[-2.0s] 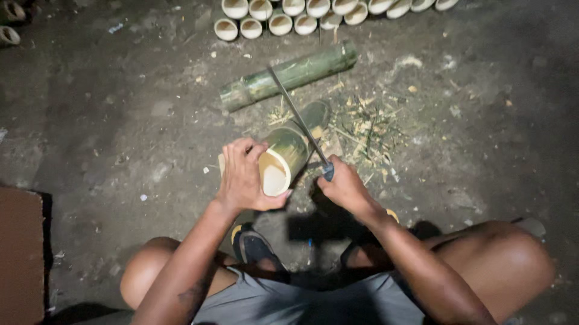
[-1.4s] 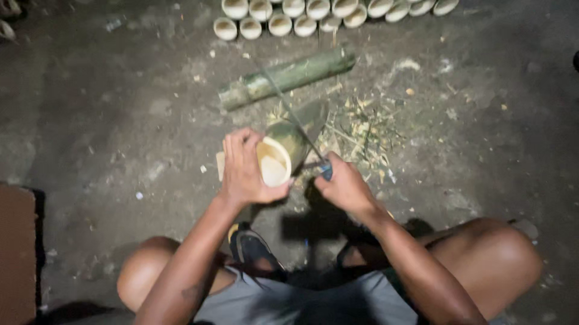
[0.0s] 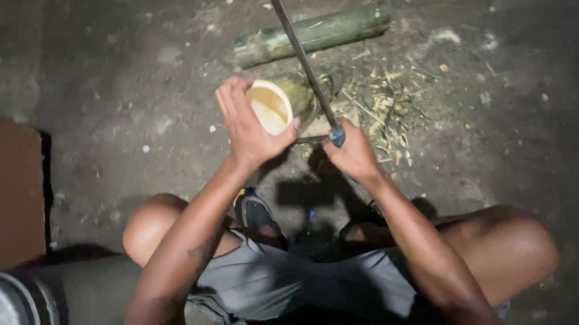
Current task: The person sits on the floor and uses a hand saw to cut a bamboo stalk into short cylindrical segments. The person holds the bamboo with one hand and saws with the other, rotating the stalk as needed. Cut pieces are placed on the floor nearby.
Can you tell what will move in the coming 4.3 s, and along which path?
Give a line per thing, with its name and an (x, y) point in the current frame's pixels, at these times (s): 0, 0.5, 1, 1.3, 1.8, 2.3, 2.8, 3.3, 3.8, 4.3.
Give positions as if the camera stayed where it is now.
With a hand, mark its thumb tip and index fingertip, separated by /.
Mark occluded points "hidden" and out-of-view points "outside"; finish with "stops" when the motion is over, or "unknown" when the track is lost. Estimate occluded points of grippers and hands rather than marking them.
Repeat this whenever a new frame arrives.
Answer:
thick green bamboo tube: (289, 99) (290, 102) (273, 85) (298, 108) (298, 107) (294, 108) (291, 115) (270, 94) (274, 96) (282, 87)
long blade with dark blue handle: (308, 71) (305, 89) (341, 105) (323, 100) (323, 112) (316, 91) (341, 114) (312, 102) (306, 122) (339, 106)
left hand: (296, 119)/(251, 81) (299, 123)/(255, 82) (258, 80)/(204, 50) (296, 133)/(252, 78) (297, 141)/(260, 90) (295, 130)/(251, 88) (295, 122)/(246, 84) (259, 98)/(221, 77) (252, 97)/(216, 77) (277, 99)/(238, 49)
right hand: (329, 149)/(335, 143) (335, 158)/(339, 148) (347, 163)/(357, 155) (334, 166)/(347, 162) (334, 164)/(341, 159) (329, 160)/(335, 152) (345, 158)/(354, 149) (327, 168)/(334, 159) (324, 170)/(331, 161) (348, 163)/(356, 153)

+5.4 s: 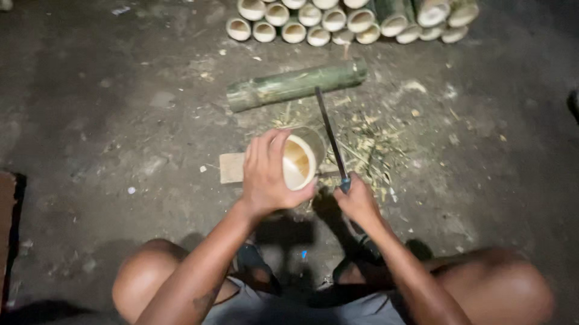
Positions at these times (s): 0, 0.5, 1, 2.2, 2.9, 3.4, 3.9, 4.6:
thick green bamboo tube: (301, 153) (301, 136) (301, 131) (293, 132) (299, 145) (303, 152) (306, 139) (298, 135)
long blade with dark blue handle: (332, 139) (314, 140) (313, 150) (313, 137) (325, 131) (311, 149) (327, 127) (311, 127)
left hand: (312, 174)/(286, 123) (298, 157)/(264, 113) (298, 149)/(258, 112) (292, 145)/(245, 113) (315, 172)/(289, 115) (306, 187)/(293, 136) (305, 172)/(287, 123) (299, 155)/(270, 111)
right hand: (334, 179)/(343, 175) (326, 188)/(333, 180) (324, 191)/(332, 174) (324, 191)/(331, 184) (339, 197)/(346, 189) (330, 197)/(336, 190) (332, 185)/(338, 180) (322, 194)/(331, 185)

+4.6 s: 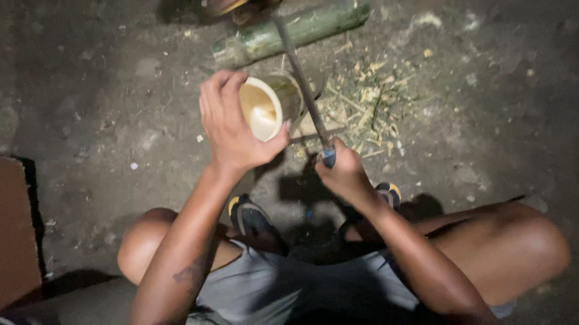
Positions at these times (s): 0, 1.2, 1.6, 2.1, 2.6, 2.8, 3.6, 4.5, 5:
thick green bamboo tube: (280, 99) (295, 98) (301, 104) (301, 100) (296, 103) (298, 99) (284, 90) (301, 73) (196, 54)
long blade with dark blue handle: (303, 88) (320, 108) (321, 109) (317, 112) (328, 108) (300, 113) (302, 114) (336, 115) (320, 109)
left hand: (285, 122)/(244, 74) (291, 119)/(247, 57) (304, 126)/(254, 76) (303, 128)/(253, 84) (297, 118)/(246, 75) (299, 125)/(253, 81) (279, 95)/(228, 64) (319, 100)/(288, 66) (200, 44)/(142, 44)
right hand: (320, 163)/(329, 152) (334, 166)/(345, 159) (334, 166)/(345, 153) (326, 161)/(334, 147) (336, 162)/(343, 155) (330, 171)/(338, 161) (329, 163)/(338, 155) (332, 153)/(340, 151) (322, 162)/(330, 153)

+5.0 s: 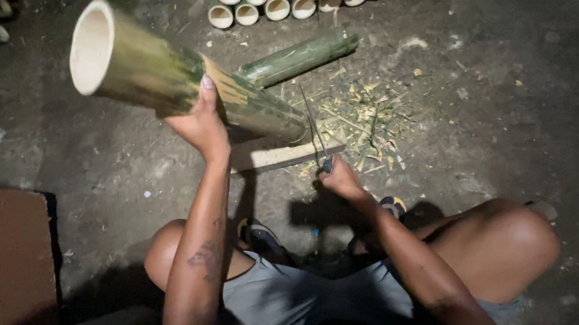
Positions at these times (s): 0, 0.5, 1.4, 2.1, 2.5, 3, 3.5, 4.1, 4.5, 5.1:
thick green bamboo tube: (204, 86) (214, 90) (191, 102) (195, 104) (200, 98) (193, 96) (200, 101) (203, 101) (199, 96) (196, 98)
long blade with dark blue handle: (316, 126) (305, 147) (280, 130) (291, 126) (300, 130) (321, 149) (296, 129) (303, 133) (305, 129) (283, 121)
left hand: (207, 77)/(158, 81) (235, 95)/(183, 80) (215, 105)/(157, 108) (219, 104)/(161, 112) (228, 102)/(174, 104) (216, 98)/(165, 96) (224, 112)/(191, 96) (219, 112)/(183, 97) (217, 109)/(178, 97) (217, 107)/(171, 101)
right hand: (323, 175)/(329, 167) (315, 181)/(328, 171) (306, 175)/(309, 163) (313, 176)/(318, 167) (324, 177)/(327, 166) (330, 184)/(336, 176) (306, 175)/(310, 167) (316, 173)/(318, 164) (320, 174)/(321, 166) (311, 181)/(313, 175)

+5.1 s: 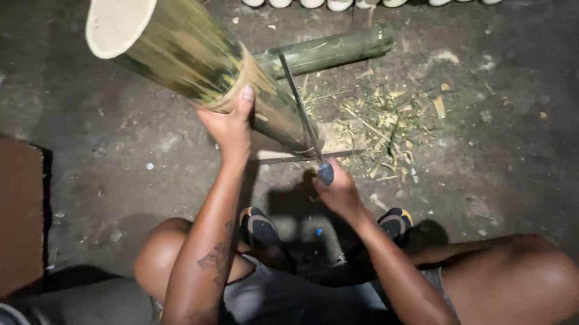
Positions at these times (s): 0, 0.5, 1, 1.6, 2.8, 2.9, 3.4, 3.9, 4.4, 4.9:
thick green bamboo tube: (224, 79) (214, 75) (212, 80) (235, 60) (207, 82) (212, 84) (208, 83) (218, 66) (216, 73) (205, 69)
long blade with dark blue handle: (304, 116) (295, 116) (294, 114) (335, 142) (303, 130) (300, 127) (294, 132) (324, 139) (291, 116) (304, 121)
left hand: (246, 93)/(196, 78) (242, 88)/(191, 76) (237, 87)/(183, 79) (242, 83)/(212, 49) (233, 91)/(171, 81) (233, 91)/(171, 82) (233, 84)/(170, 83) (229, 82)/(187, 53) (222, 85)/(180, 60) (215, 80)/(170, 57)
right hand: (322, 182)/(325, 176) (317, 186)/(323, 177) (316, 184)/(320, 176) (333, 187)/(337, 181) (321, 191)/(326, 179) (321, 186)/(325, 180) (315, 187)/(320, 184) (328, 185)/(335, 177) (311, 174)/(317, 165) (318, 168)/(320, 156)

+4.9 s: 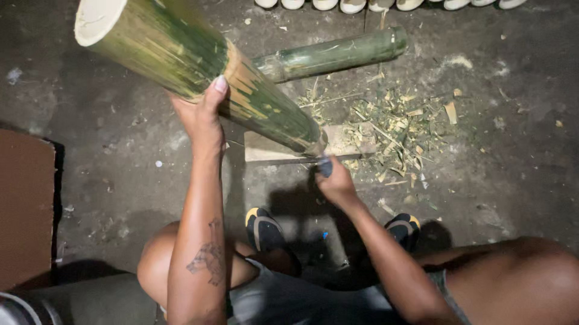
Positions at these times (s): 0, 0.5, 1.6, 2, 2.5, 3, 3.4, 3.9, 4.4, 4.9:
thick green bamboo tube: (210, 72) (211, 69) (205, 77) (226, 68) (214, 77) (210, 82) (220, 77) (204, 74) (199, 73) (198, 83)
long blade with dark blue handle: (308, 125) (294, 123) (328, 147) (332, 147) (290, 126) (300, 129) (292, 123) (287, 127) (277, 117) (293, 132)
left hand: (220, 84)/(177, 61) (226, 79)/(167, 65) (222, 76)/(162, 70) (226, 96)/(190, 59) (222, 82)/(161, 66) (221, 82)/(159, 68) (236, 76)/(167, 64) (216, 73)/(152, 78) (210, 61)/(144, 71) (205, 71)/(146, 91)
right hand: (321, 172)/(323, 160) (311, 178)/(316, 170) (329, 189)/(331, 182) (328, 195)/(331, 190) (311, 182)/(317, 167) (320, 183)/(324, 174) (312, 191)/(317, 181) (311, 189)/(315, 176) (310, 184)/(313, 166) (315, 185)/(317, 171)

